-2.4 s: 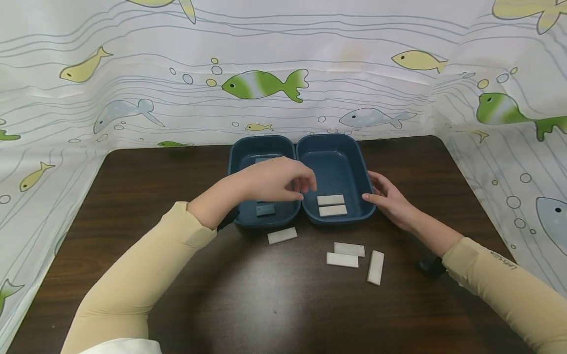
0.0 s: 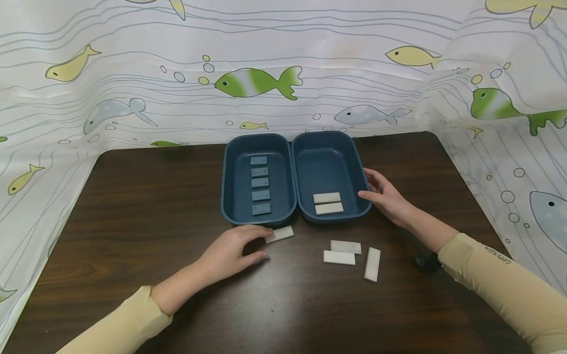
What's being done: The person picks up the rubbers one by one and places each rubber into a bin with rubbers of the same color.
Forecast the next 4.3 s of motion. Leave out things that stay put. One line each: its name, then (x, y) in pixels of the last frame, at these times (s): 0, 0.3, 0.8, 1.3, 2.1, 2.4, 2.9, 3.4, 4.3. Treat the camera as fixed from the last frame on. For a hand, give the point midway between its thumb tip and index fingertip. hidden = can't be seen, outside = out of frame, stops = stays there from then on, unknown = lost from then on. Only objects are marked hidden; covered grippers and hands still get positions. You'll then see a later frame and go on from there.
white rectangular rubber: (280, 234) (280, 234) (280, 237) (280, 238) (282, 240) (282, 241) (284, 241) (285, 243) (304, 238)
left hand: (265, 245) (266, 243) (270, 243) (273, 244) (272, 244) (274, 245) (276, 245) (278, 244) (296, 238)

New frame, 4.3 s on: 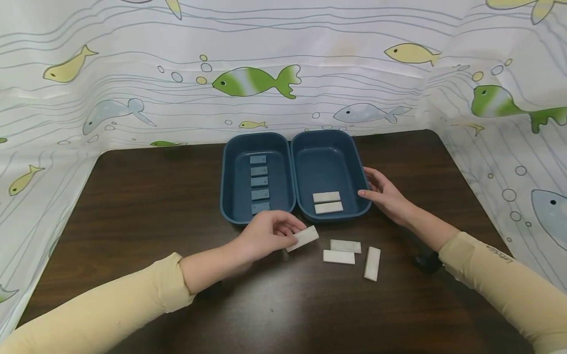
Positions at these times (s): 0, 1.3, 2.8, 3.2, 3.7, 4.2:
white rectangular rubber: (302, 238) (312, 188) (324, 187) stops
left hand: (295, 237) (308, 186) (321, 183) stops

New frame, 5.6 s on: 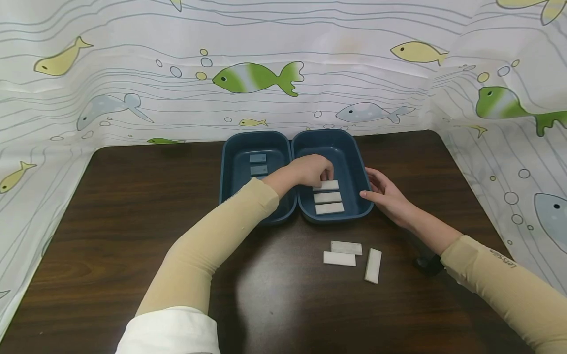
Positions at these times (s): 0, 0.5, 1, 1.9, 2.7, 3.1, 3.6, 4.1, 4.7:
left hand: (321, 183) (323, 182) (327, 180) (335, 207) (343, 239) (347, 250) stops

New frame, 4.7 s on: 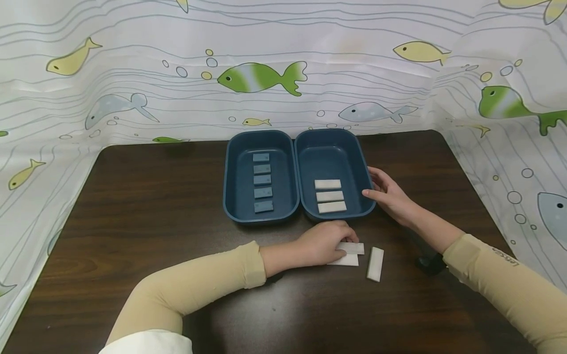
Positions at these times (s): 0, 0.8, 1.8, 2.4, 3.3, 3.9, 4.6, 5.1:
white rectangular rubber: (350, 248) (350, 250) (354, 253) (356, 248) (347, 207) (336, 184) (328, 163) (326, 158)
left hand: (348, 249) (350, 249) (353, 252) (356, 246) (346, 204) (335, 181) (326, 160) (324, 155)

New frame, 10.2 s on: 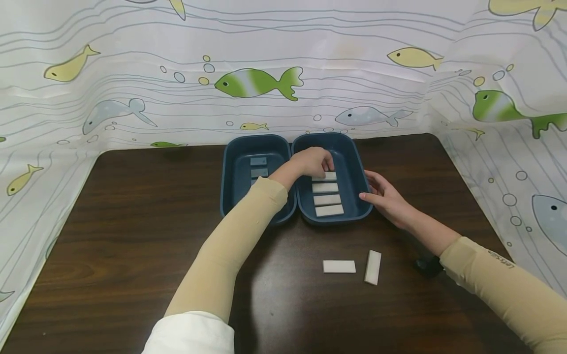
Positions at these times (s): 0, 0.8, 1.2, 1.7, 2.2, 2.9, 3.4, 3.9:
left hand: (323, 172) (330, 161) (336, 164) (338, 174) (338, 194) (340, 233) (337, 255) (336, 264)

